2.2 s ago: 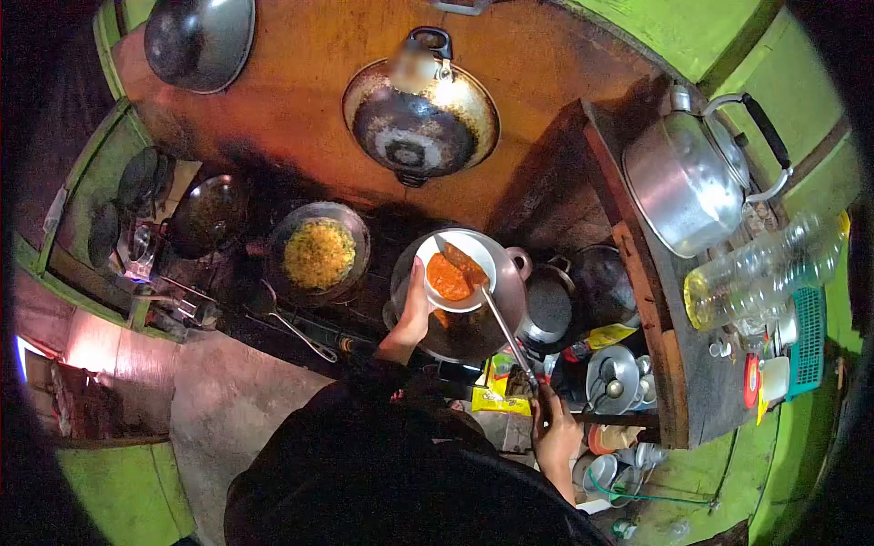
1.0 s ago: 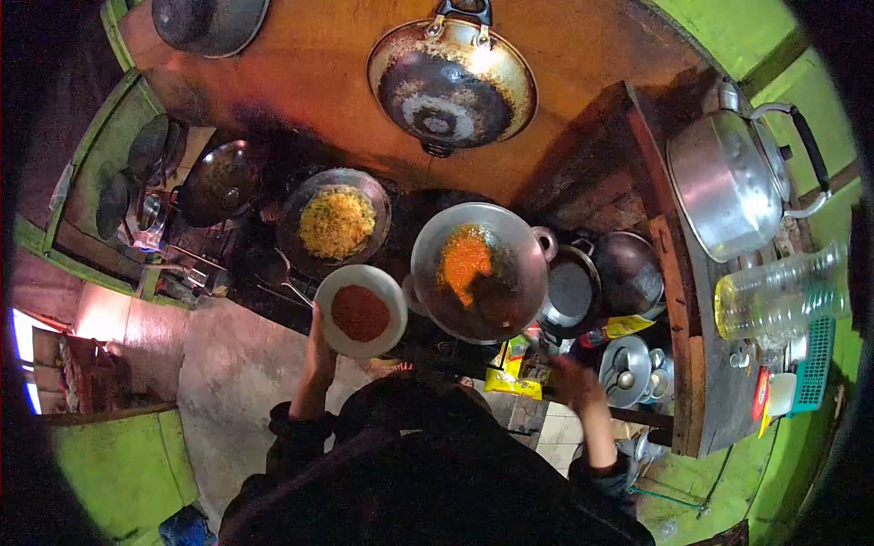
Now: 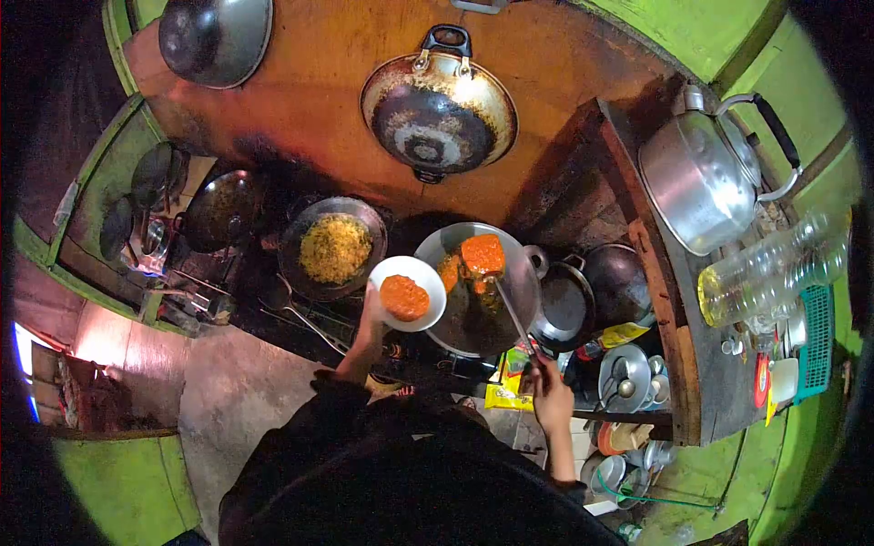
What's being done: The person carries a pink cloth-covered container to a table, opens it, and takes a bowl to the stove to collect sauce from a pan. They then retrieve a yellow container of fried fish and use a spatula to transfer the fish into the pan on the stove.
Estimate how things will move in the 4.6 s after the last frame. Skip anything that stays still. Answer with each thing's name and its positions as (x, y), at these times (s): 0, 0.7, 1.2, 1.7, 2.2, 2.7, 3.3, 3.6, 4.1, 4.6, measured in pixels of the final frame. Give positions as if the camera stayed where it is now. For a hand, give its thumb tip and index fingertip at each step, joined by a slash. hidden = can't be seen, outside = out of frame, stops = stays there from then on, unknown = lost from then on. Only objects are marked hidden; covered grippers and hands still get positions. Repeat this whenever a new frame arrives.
white bowl of orange sauce: (406, 293) (423, 287) (437, 281) (401, 295) (391, 298) (429, 282) (439, 271) (433, 276) (368, 293) (356, 302)
long-handled metal spatula: (509, 308) (503, 323) (528, 312) (493, 324) (486, 297) (502, 314) (503, 316) (505, 315) (502, 343) (466, 312)
right hand: (536, 375)/(543, 363) (540, 412)/(544, 389) (550, 380)/(548, 376) (508, 368)/(515, 358) (501, 347)/(507, 337) (547, 390)/(553, 371) (538, 394)/(546, 374) (542, 378)/(541, 370) (532, 358)/(538, 351) (486, 339)/(490, 332)

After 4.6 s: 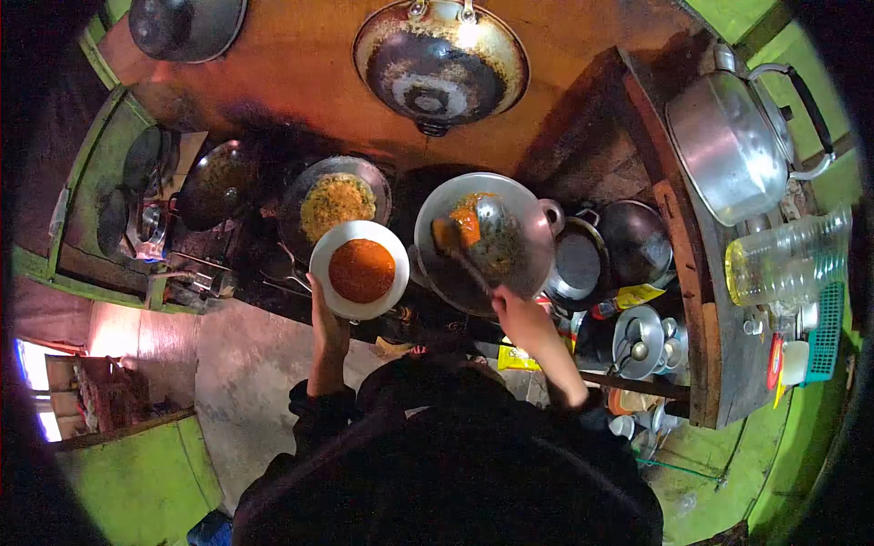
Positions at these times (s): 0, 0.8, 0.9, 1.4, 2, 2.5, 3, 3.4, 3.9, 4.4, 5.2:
white bowl of orange sauce: (359, 270) (369, 276) (371, 276) (378, 277) (381, 287) (382, 288) (379, 275) (388, 271) (459, 235) (472, 226) (475, 229)
long-handled metal spatula: (478, 276) (531, 291) (528, 274) (525, 250) (556, 218) (565, 279) (495, 269) (504, 249) (543, 277) (543, 284) (531, 284)
right hand: (501, 305)/(504, 296) (562, 303)/(567, 296) (550, 290)/(554, 284) (565, 275)/(563, 267) (593, 244)/(585, 227) (593, 297)/(592, 285) (516, 314)/(519, 308) (529, 298)/(531, 290) (585, 348)/(596, 337) (572, 367)/(582, 351) (564, 374)/(574, 357)

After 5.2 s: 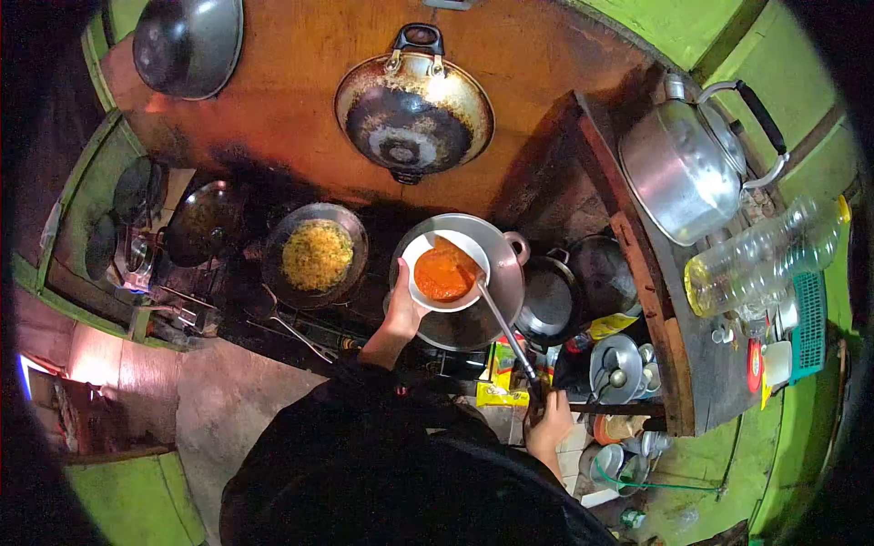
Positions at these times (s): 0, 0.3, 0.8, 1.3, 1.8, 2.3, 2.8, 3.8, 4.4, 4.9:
white bowl of orange sauce: (445, 270) (445, 275) (384, 298) (321, 321) (346, 324) (355, 320) (350, 331) (340, 338) (339, 335) (351, 329)
long-handled metal spatula: (500, 319) (504, 317) (510, 320) (458, 318) (473, 283) (477, 320) (491, 285) (482, 288) (489, 307) (483, 269)
left hand: (399, 259)/(428, 256) (401, 262)/(431, 260) (338, 291)/(364, 284) (274, 330)/(295, 314) (297, 329)/(320, 314) (304, 324)/(327, 314) (300, 334)/(323, 319) (289, 341)/(312, 328) (290, 337)/(313, 323) (302, 329)/(323, 316)
right hand: (537, 401)/(545, 385) (531, 393)/(543, 387) (539, 366)/(547, 360) (478, 360)/(482, 353) (490, 334)/(496, 328) (488, 359)/(496, 353) (513, 332)/(523, 325) (519, 319)/(520, 316) (526, 325)/(532, 319) (513, 314)/(520, 311)

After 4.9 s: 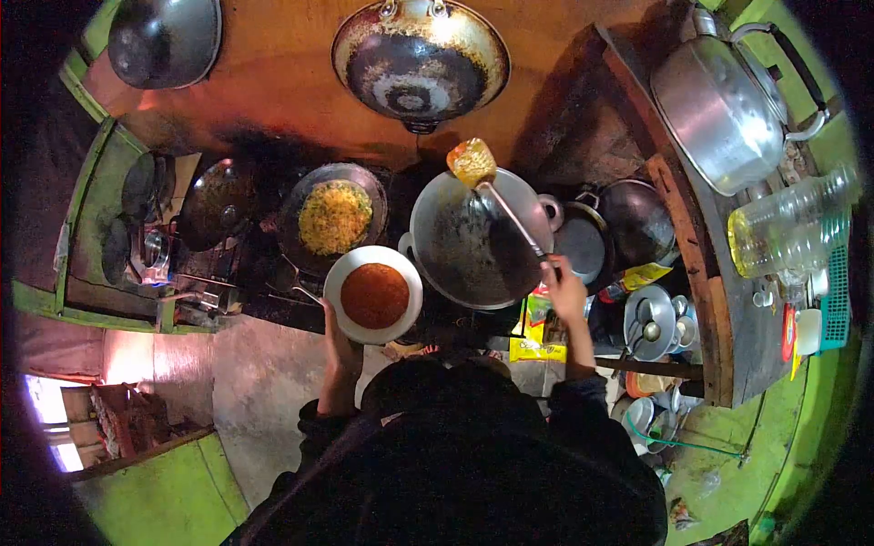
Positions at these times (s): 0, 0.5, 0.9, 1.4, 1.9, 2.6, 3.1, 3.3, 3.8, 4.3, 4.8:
white bowl of orange sauce: (373, 293) (444, 250) (548, 327) (582, 540) outside outside outside outside outside hidden hidden
long-handled metal spatula: (511, 218) (537, 294) (581, 398) outside outside outside outside outside outside hidden hidden
left hand: (319, 300)/(342, 283) (393, 237)/(424, 231) (524, 303)/(538, 299) (594, 526)/(594, 522) outside outside outside outside outside unknown
right hand: (545, 266)/(552, 262) (585, 368)/(597, 369) (581, 471)/(593, 468) outside outside outside outside outside outside unknown

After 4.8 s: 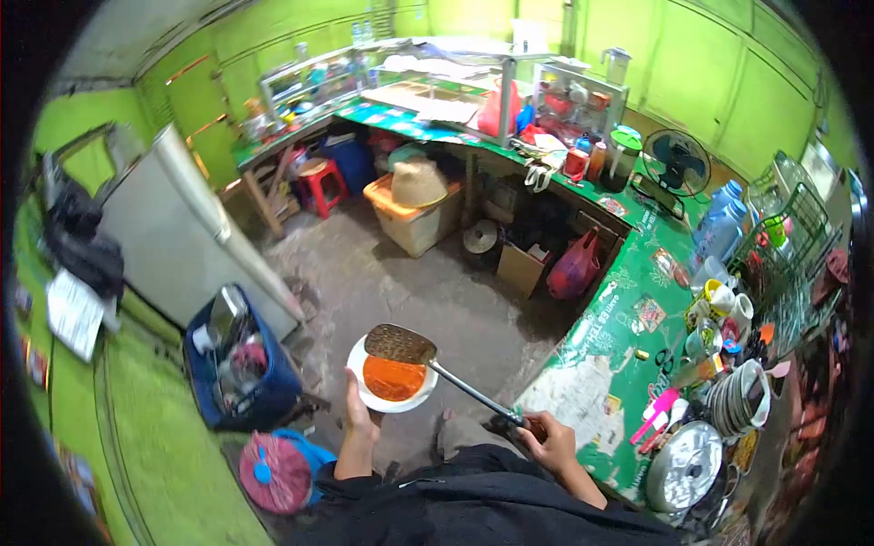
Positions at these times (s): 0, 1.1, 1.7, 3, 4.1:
white bowl of orange sauce: (393, 373) (559, 195) (644, 250) (661, 260) (661, 260)
long-handled metal spatula: (462, 385) (568, 227) (648, 268) (664, 223) (650, 218)
left hand: (344, 369)/(368, 359) (551, 176)/(558, 190) (647, 233)/(649, 247) (637, 207)/(635, 208) (626, 202)/(622, 192)
right hand: (519, 429)/(528, 417) (546, 251)/(553, 259) (620, 279)/(620, 284) (719, 305)/(718, 309) (768, 352)/(768, 358)

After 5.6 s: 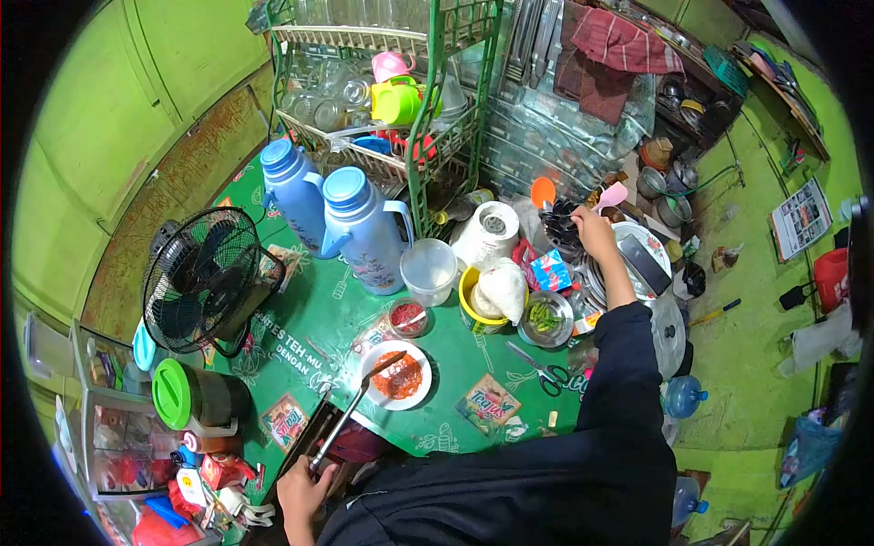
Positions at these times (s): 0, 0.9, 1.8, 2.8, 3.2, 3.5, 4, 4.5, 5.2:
long-handled metal spatula: (351, 407) (356, 411) (360, 410) (355, 412) (356, 416) (353, 419) (355, 418) (352, 421) (343, 429)
small metal spoon: hidden hidden hidden hidden hidden hidden (589, 161) (429, 452) (407, 392)
left hand: (333, 469)/(310, 475) (344, 472)/(320, 476) (345, 468)/(319, 474) (338, 474)/(316, 482) (342, 476)/(319, 484) (339, 479)/(317, 469) (339, 476)/(319, 482) (325, 470)/(318, 472) (318, 473)/(320, 490)
right hand: (574, 221)/(575, 218) (572, 209)/(570, 206) (563, 213)/(561, 205) (576, 199)/(569, 191) (548, 193)/(551, 194) (549, 201)/(551, 196) (600, 155)/(596, 149) (431, 418)/(424, 421) (418, 405)/(417, 403)

